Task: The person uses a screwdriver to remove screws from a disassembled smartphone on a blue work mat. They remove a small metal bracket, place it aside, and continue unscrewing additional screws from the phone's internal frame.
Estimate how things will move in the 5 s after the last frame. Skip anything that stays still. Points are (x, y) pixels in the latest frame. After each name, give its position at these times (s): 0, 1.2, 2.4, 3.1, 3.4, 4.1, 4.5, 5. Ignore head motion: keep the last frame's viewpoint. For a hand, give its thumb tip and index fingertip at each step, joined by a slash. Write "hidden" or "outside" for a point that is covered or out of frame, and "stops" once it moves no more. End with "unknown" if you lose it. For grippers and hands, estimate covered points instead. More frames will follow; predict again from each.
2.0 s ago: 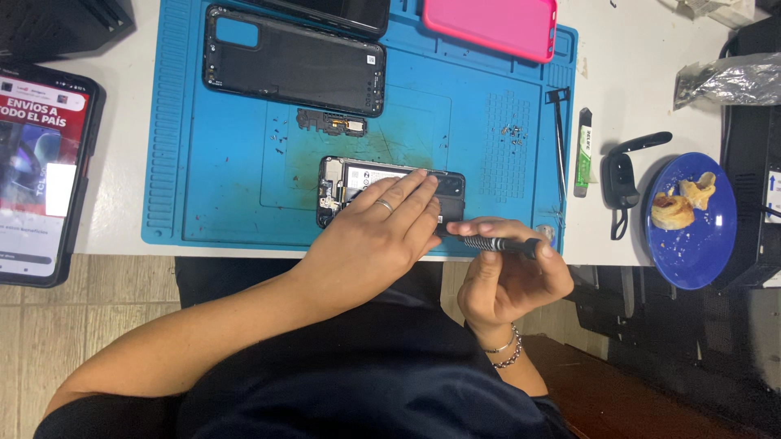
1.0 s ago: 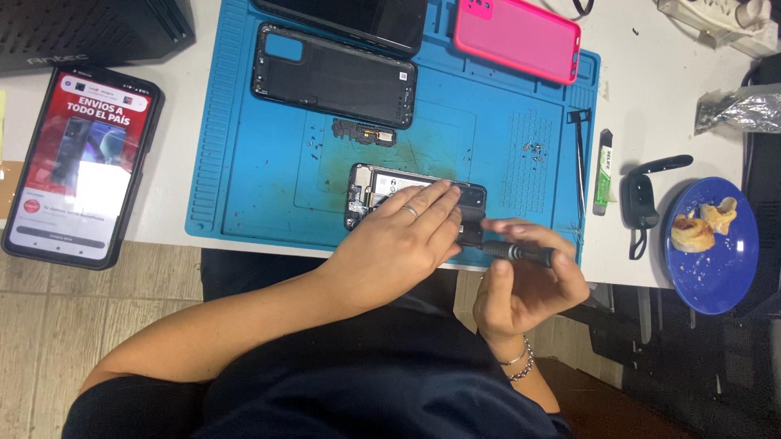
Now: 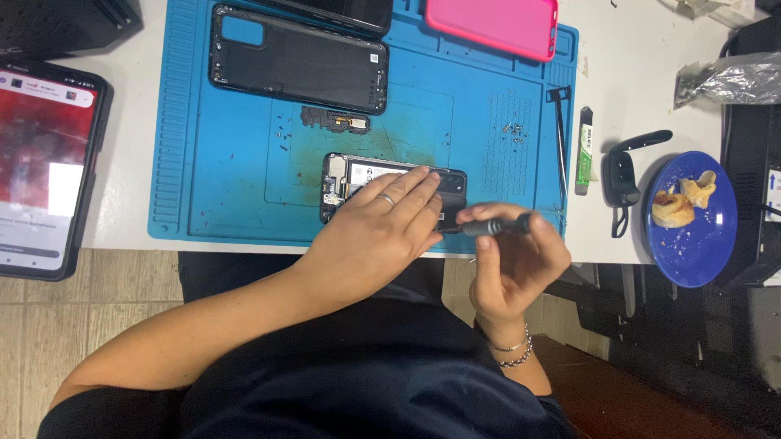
precision screwdriver: (488, 227) (467, 296) (441, 264) (505, 266) (510, 258) (498, 230) (496, 230) (495, 237)
left hand: (441, 236)/(435, 202) (439, 235)/(436, 201) (442, 235)/(437, 203) (431, 234)/(437, 205) (431, 229)/(438, 198) stops
right hand: (486, 232)/(536, 217) (449, 282)/(493, 314) (428, 282)/(425, 290) (488, 268)/(511, 258) (493, 257)/(512, 244) (492, 234)/(495, 221) (487, 234)/(490, 222) (481, 240)/(487, 229)

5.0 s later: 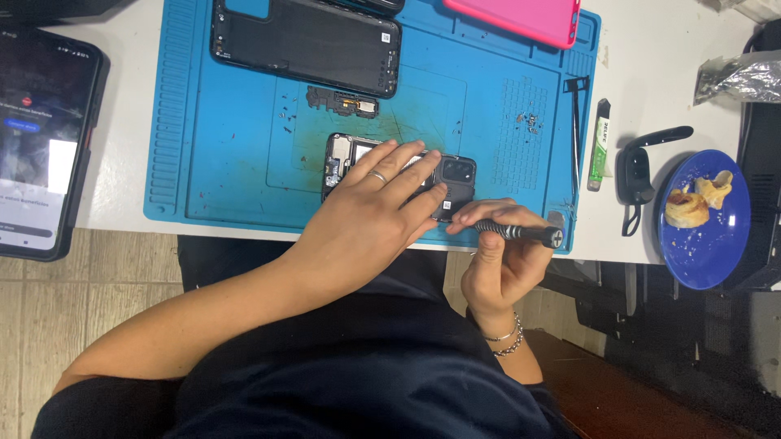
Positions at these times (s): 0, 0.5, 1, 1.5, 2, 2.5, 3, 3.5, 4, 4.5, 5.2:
precision screwdriver: (505, 230) (508, 234) (477, 269) (494, 167) (511, 213) (509, 214) (505, 220) (510, 228) (504, 227) (499, 227) (496, 230)
right hand: (491, 233)/(498, 222) (496, 236)/(505, 225) (445, 265)/(457, 250) (482, 173)/(480, 165) (498, 220)/(500, 207) (496, 221)/(503, 206) (492, 227)/(499, 211) (498, 232)/(528, 218) (494, 225)/(553, 218) (496, 228)/(554, 221) (496, 230)/(545, 218)

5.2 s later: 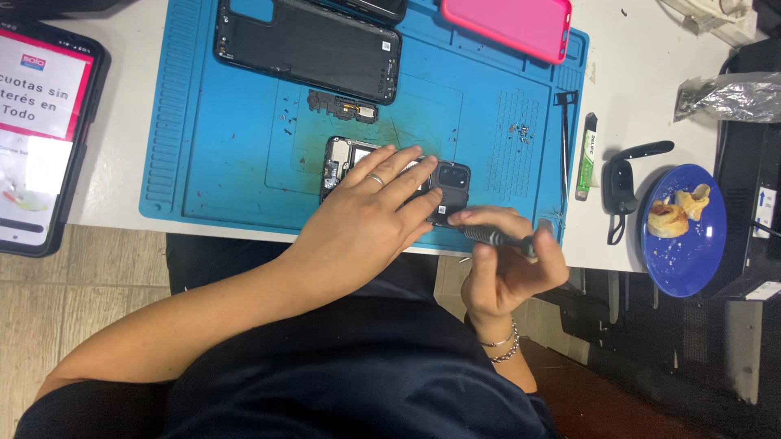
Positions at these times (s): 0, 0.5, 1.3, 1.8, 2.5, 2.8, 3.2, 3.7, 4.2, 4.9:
precision screwdriver: (491, 237) (491, 239) (491, 256) (451, 289) (444, 284) (437, 279) (437, 259) (459, 280) (457, 276) (436, 262)
right hand: (490, 237)/(538, 226) (502, 238)/(540, 243) (489, 247)/(560, 263) (440, 280)/(457, 292) (437, 277)/(445, 294) (436, 272)/(437, 294) (432, 275)/(426, 290) (444, 286)/(459, 286) (447, 274)/(460, 279) (422, 284)/(428, 288)

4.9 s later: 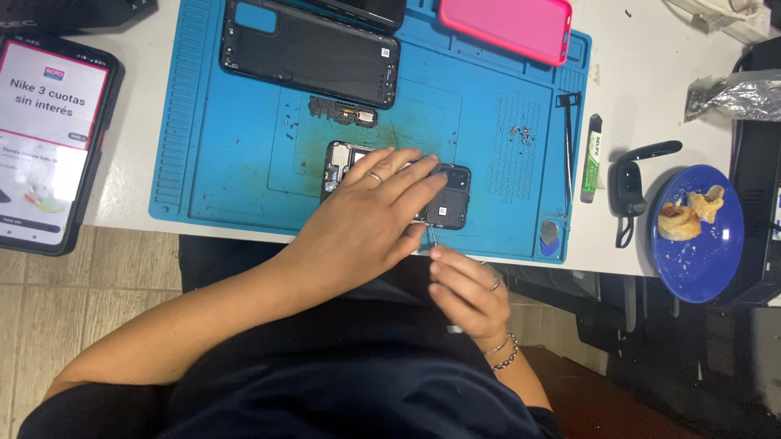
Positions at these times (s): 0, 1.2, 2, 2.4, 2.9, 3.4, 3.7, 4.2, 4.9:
precision screwdriver: (438, 262) (558, 182) (551, 174) (527, 127) (514, 127) (520, 118) (527, 108) (524, 106) (503, 259)
left hand: (423, 225)/(440, 187) (437, 223)/(447, 151) (443, 214)/(454, 146) (441, 217)/(452, 144) (430, 218)/(447, 140) (435, 213)/(449, 141) (435, 215)/(443, 159) (435, 219)/(437, 172) (436, 219)/(442, 162)
right hand: (424, 284)/(429, 288) (539, 185)/(622, 164) (532, 178)/(609, 159) (514, 138)/(572, 98) (507, 136)/(555, 100) (516, 117)/(566, 80) (527, 106)/(585, 79) (522, 102)/(572, 80) (491, 261)/(527, 252)

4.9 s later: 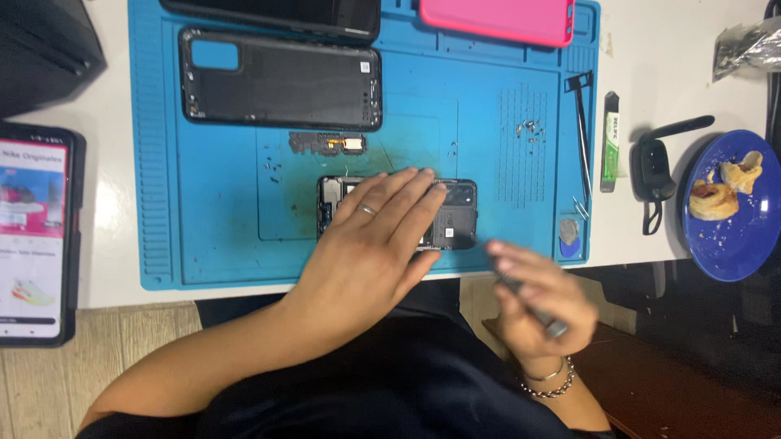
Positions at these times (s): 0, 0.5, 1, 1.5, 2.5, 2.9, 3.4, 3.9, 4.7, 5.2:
precision screwdriver: (519, 289) (468, 316) (455, 311) (444, 272) (457, 272) (569, 297) (530, 215) (557, 129) (540, 127) (577, 127)
black motherboard cover plate: (456, 215) (456, 215) (456, 215) (456, 215) (470, 220) (478, 218) (500, 200) (500, 149) (491, 153) (525, 144)
left hand: (442, 250)/(441, 190) (442, 247)/(445, 196) (443, 247)/(445, 193) (440, 249)/(445, 193) (441, 247)/(465, 229) (451, 231)/(475, 219) (486, 222)/(505, 208) (503, 129)/(510, 118) (500, 119)/(495, 124) (480, 113)/(491, 124)
right hand: (506, 289)/(545, 283) (467, 316)/(470, 322) (458, 311)/(461, 334) (436, 318)/(436, 322) (440, 311)/(441, 316) (562, 276)/(544, 291) (511, 205)/(503, 197) (514, 137)/(511, 157) (507, 137)/(522, 156) (540, 140)/(563, 168)

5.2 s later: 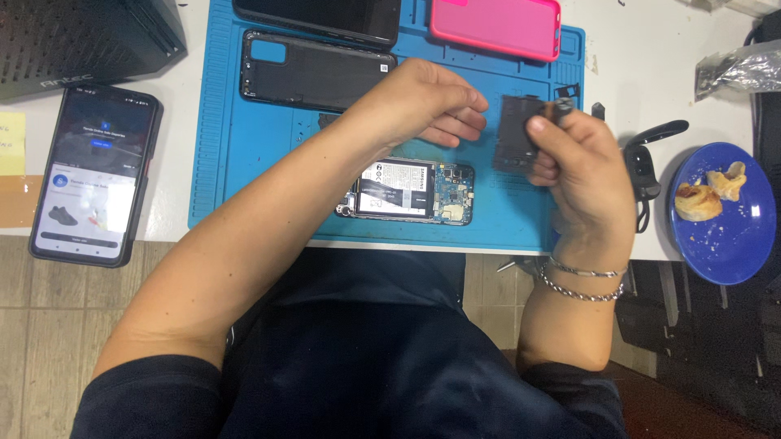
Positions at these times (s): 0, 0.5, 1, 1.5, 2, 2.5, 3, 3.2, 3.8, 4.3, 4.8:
precision screwdriver: (558, 112) (602, 149) (604, 157) (609, 170) (610, 174) (586, 197) (595, 202) (590, 201) (588, 201) (586, 202) (600, 239)
black motherboard cover plate: (519, 134) (555, 157) (560, 157) (561, 159) (562, 159) (543, 167) (552, 169) (548, 168) (546, 168) (545, 169) (567, 188)
tiny screw: hidden hidden hidden hidden hidden hidden (515, 123) (526, 136) (513, 136) (512, 125) (498, 81)
left hand: (477, 96)/(487, 110) (466, 90)/(488, 112) (467, 93)/(488, 108) (465, 97)/(483, 127) (443, 95)/(467, 83) (438, 107)/(434, 109) (506, 119)/(513, 125) (520, 130)/(525, 129) (512, 138)/(521, 122) (508, 121)/(523, 116) (495, 82)/(509, 74)
right hand: (528, 124)/(548, 149) (572, 150)/(581, 190) (577, 149)/(578, 172) (578, 159)/(581, 174) (578, 160)/(577, 171) (559, 172)/(554, 164) (571, 173)/(565, 166) (563, 173)/(556, 164) (559, 171)/(553, 167) (559, 169)/(553, 166) (587, 204)/(578, 185)

